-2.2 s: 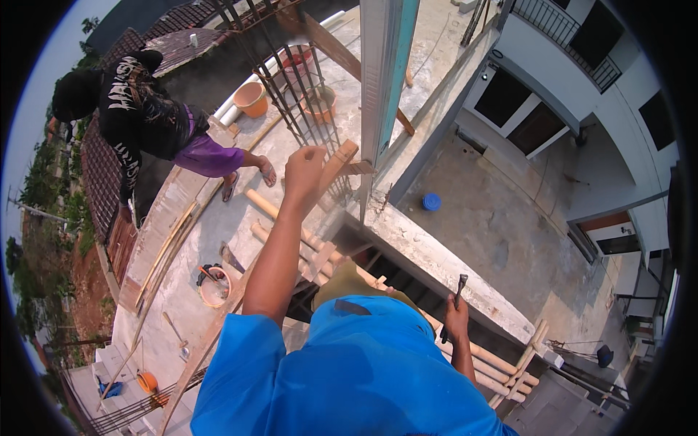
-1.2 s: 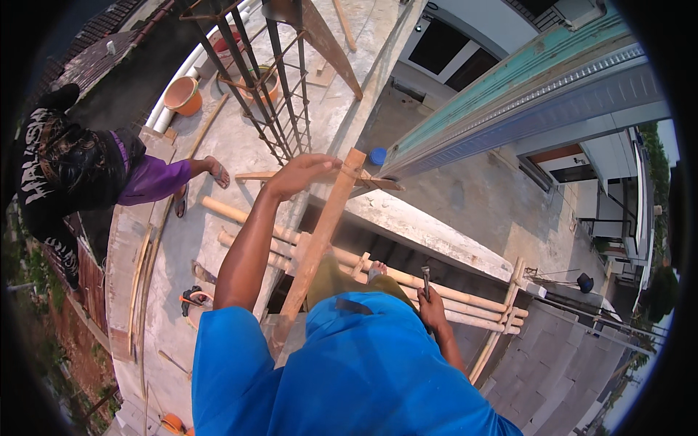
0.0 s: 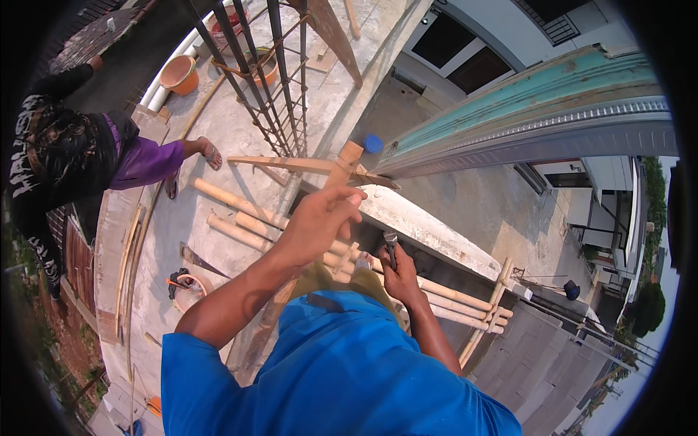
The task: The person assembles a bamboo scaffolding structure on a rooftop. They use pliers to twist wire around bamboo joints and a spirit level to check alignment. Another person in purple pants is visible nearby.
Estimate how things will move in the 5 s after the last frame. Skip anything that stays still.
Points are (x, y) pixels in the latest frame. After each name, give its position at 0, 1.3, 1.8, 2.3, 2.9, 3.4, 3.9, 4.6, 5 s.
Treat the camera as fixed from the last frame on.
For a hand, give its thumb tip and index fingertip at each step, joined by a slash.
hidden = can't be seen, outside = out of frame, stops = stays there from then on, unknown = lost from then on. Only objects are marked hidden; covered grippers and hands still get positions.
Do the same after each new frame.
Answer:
black metal pliers: (392, 250) (447, 267) (443, 261) (416, 284) (405, 297) (462, 255) (446, 266) (426, 285) (429, 282)
left hand: (355, 198)/(361, 200) (336, 172)/(344, 173) (220, 119)/(233, 119) (226, 186)/(219, 185) (201, 97)/(182, 83) (424, 294)/(434, 258) (436, 289)/(441, 271) (412, 305)/(405, 296) (407, 306)/(407, 297)
right hand: (383, 253)/(385, 256) (441, 271)/(442, 276) (439, 267)/(440, 271) (413, 288)/(413, 290) (402, 302)/(402, 306) (461, 253)/(444, 263) (443, 265)/(430, 265) (407, 282)/(408, 286) (407, 285)/(409, 286)

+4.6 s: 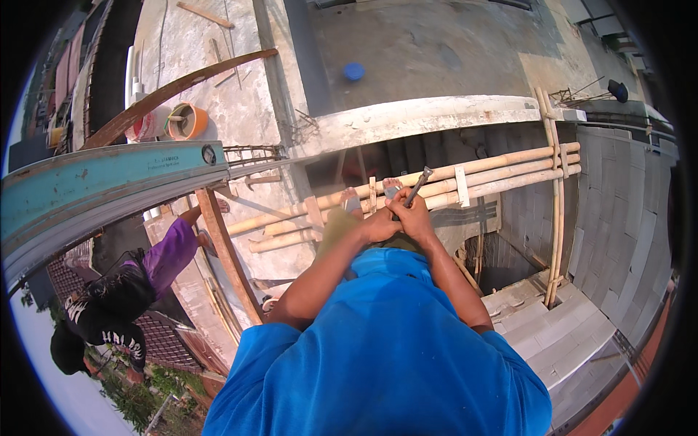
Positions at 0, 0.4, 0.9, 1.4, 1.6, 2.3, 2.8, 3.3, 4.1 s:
black metal pliers: (413, 193) (414, 188) (423, 202) (420, 212) (420, 213) (428, 186) (422, 188) (416, 205) (408, 185)
left hand: (408, 226)/(403, 217) (411, 226)/(411, 214) (336, 200)/(313, 204) (233, 165)/(239, 183) (234, 165)/(239, 176) (255, 159)/(245, 175) (346, 243)/(332, 241) (349, 238)/(341, 237) (351, 272)/(352, 270)
right hand: (388, 204)/(394, 207) (389, 209)/(394, 207) (403, 211)/(411, 215) (407, 219)/(414, 223) (407, 219)/(414, 223) (416, 200)/(423, 198) (428, 203)/(430, 195) (425, 213)/(426, 204) (417, 194)/(416, 186)

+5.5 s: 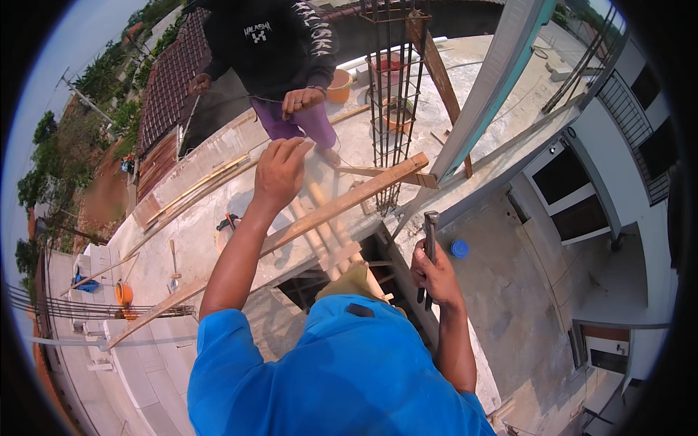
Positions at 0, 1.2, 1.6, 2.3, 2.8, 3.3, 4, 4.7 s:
black metal pliers: (429, 249) (390, 112) (329, 75) (312, 70) (310, 55) stops
thin tie wire: (314, 140) (339, 157) (305, 171) (284, 188) (321, 169) (385, 191) (408, 173) (352, 129)
left hand: (302, 158)/(307, 145) (339, 155)/(337, 169) (302, 168)/(304, 184) (278, 184)/(283, 202) (317, 170)/(316, 180) (375, 154)/(373, 155) (408, 135)/(409, 141) (338, 120)/(335, 127)
right hand: (417, 249)/(417, 254) (394, 131)/(393, 135) (326, 82)/(334, 88) (305, 71)/(318, 72) (331, 180)/(331, 172) (405, 248)/(407, 251) (402, 226)/(403, 223) (350, 180)/(353, 170)

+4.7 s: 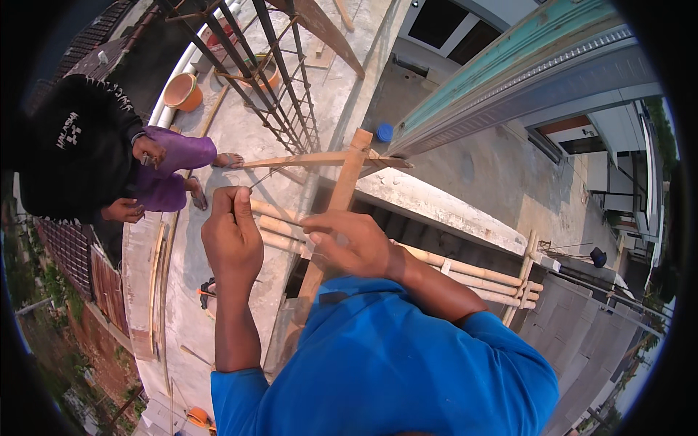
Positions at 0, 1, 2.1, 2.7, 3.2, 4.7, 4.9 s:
thin tie wire: (267, 178) (320, 152) (360, 167) (357, 165) (366, 171) (346, 139) (347, 147)
left hand: (243, 184)/(245, 191) (304, 121)/(299, 130) (342, 151)/(334, 146) (344, 153)/(337, 150) (348, 160)/(340, 153) (329, 129)/(323, 135) (336, 133)/(331, 139)
right hand: (318, 237)/(307, 218) (357, 196)/(350, 188) (378, 185)/(376, 178) (371, 186)/(370, 178) (381, 194)/(378, 191) (350, 168)/(344, 165) (357, 171)/(348, 172)

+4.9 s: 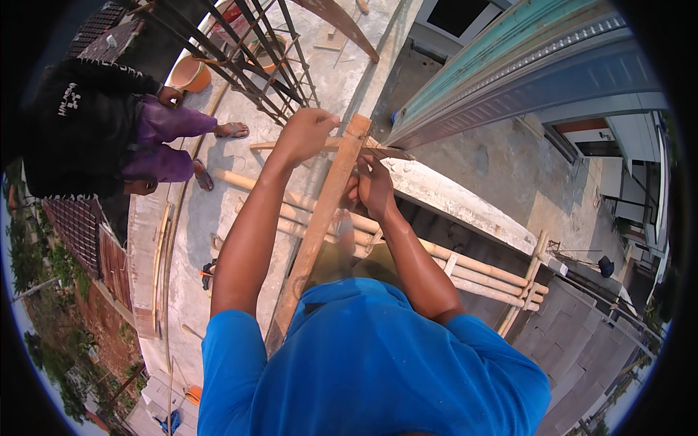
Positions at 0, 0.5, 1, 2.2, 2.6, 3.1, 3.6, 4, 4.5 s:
thin tie wire: (350, 135) (354, 136) (351, 141) (356, 160) (368, 173) (373, 172) (375, 170) (374, 156) (368, 144)
left hand: (337, 119)/(333, 126) (338, 123)/(327, 128) (325, 127)/(316, 129) (340, 155)/(332, 152) (379, 197)/(382, 189) (385, 192)/(393, 189) (384, 192)/(392, 189) (368, 159)/(381, 161) (373, 144)/(382, 146)
right hand: (360, 160)/(351, 161) (379, 175)/(366, 176) (366, 166)/(361, 178) (363, 158)/(355, 167) (361, 153)/(349, 161) (370, 159)/(359, 162) (378, 163)/(367, 161) (375, 166)/(368, 169) (374, 158)/(366, 155)

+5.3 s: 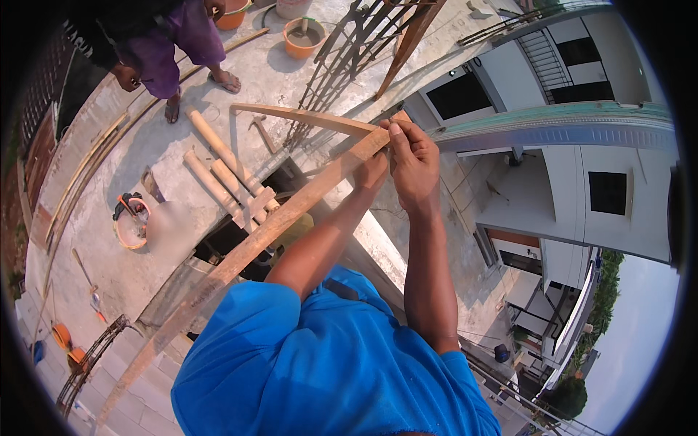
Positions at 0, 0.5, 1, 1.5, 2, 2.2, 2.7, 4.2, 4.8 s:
black metal pliers: hidden hidden hidden hidden hidden hidden hidden (319, 5) (192, 136)
thin tie wire: (383, 133) (403, 172) (370, 148) (357, 139) (365, 149) (354, 150) (347, 163) hidden hidden
left hand: (392, 151)/(386, 137) (376, 151)/(377, 149) (364, 148)/(364, 150) (368, 141)/(364, 146) (370, 152)/(363, 154) (364, 153)/(358, 155) (367, 148)/(354, 149) (373, 186)/(361, 156) (295, 294)/(191, 256)
right hand: (397, 129)/(384, 127) (414, 188)/(409, 184) (375, 170)/(377, 149) (353, 137)/(353, 131) (348, 159)/(346, 151) (348, 157)/(345, 149) (336, 184)/(332, 175) outside (383, 37)/(353, 28)

